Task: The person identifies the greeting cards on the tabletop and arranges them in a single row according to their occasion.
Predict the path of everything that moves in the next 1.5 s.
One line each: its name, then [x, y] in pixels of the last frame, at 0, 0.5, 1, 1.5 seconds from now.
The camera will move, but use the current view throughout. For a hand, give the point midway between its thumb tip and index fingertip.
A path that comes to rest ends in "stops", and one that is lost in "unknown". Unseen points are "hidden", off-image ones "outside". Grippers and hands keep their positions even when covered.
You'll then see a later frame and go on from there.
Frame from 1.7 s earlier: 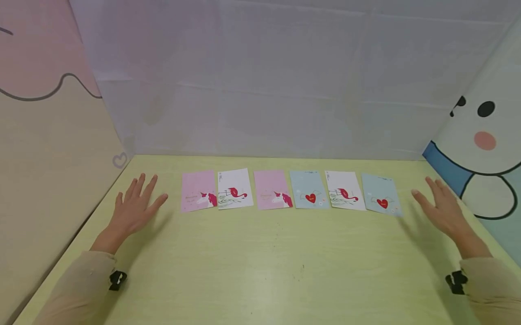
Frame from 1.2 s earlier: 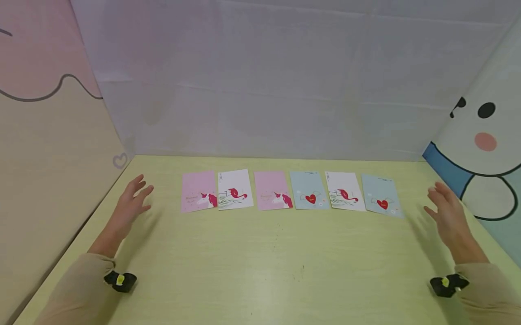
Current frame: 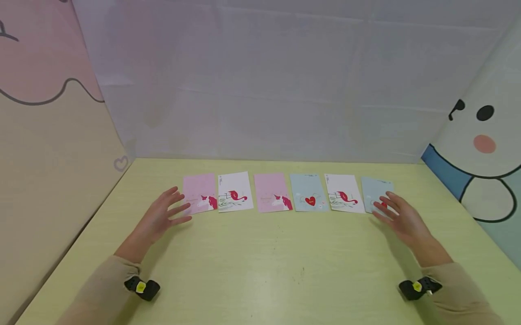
left hand: [176, 190] [190, 191] [209, 192] unknown
right hand: [386, 191] [366, 194] [347, 193] unknown

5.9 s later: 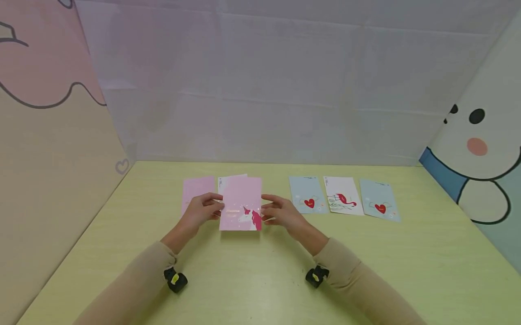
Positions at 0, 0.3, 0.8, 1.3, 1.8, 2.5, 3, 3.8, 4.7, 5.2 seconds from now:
pink unicorn greeting card: [242, 203] [229, 207] [203, 219] [182, 231] [164, 239] [153, 248] [154, 250] [156, 251] stops
left hand: [222, 203] [209, 206] [182, 218] [162, 230] [145, 237] [136, 245] [137, 247] [139, 248] [162, 201] [175, 196]
right hand: [260, 203] [248, 207] [224, 218] [203, 230] [186, 237] [174, 248] [172, 254] [173, 252] [219, 193] [226, 189]

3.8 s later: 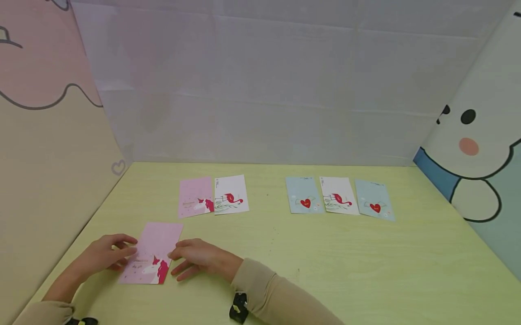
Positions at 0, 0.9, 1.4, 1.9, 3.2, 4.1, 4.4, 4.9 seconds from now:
left hand: [135, 249] [159, 202] [171, 196] [171, 193] [175, 195] [182, 197] stops
right hand: [170, 252] [216, 193] [223, 189] [219, 186] [217, 190] [210, 199] [210, 199] [215, 200]

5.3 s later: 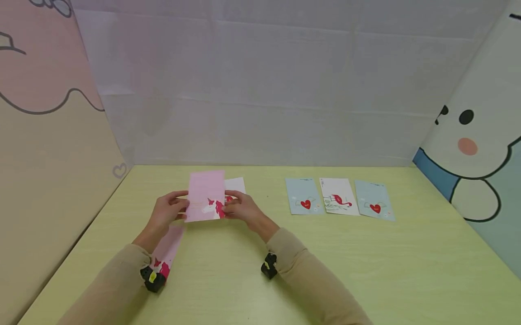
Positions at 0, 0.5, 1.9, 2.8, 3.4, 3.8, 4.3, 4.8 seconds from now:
pink unicorn greeting card: [206, 196] [211, 197] [207, 234] [196, 251] [196, 254] stops
left hand: [188, 196] [192, 197] [188, 231] [180, 248] [180, 249] [180, 249] [180, 241] [193, 214]
right hand: [222, 200] [229, 196] [229, 228] [217, 243] [216, 246] [215, 247] [220, 236] [248, 202]

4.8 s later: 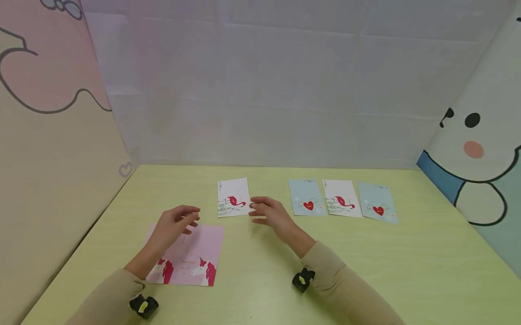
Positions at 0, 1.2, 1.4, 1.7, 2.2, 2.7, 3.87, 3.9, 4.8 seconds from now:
white flamingo greeting card: [234, 197] [234, 197] [234, 197] [234, 197] [234, 197] [234, 197] [246, 195] [247, 195] [257, 211]
left hand: [197, 213] [208, 197] [209, 196] [210, 195] [211, 193] [213, 194] [228, 197] [229, 197] [238, 209]
right hand: [251, 203] [271, 188] [265, 188] [258, 189] [255, 189] [256, 190] [262, 197] [263, 197] [274, 206]

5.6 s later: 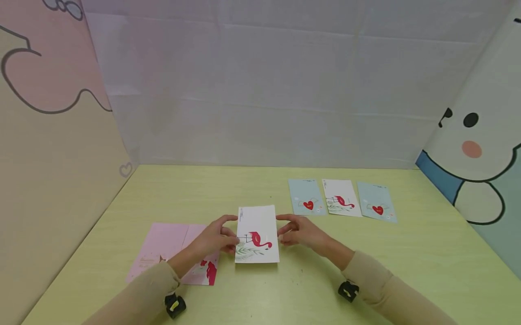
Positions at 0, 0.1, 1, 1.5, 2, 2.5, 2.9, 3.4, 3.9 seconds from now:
white flamingo greeting card: [257, 234] [257, 236] [254, 248] [253, 250] stops
left hand: [239, 229] [239, 230] [237, 242] [235, 245] [235, 245] [235, 245] [239, 231] [256, 211] unknown
right hand: [276, 228] [276, 229] [273, 240] [272, 243] [271, 243] [274, 240] [290, 214] [319, 202] unknown

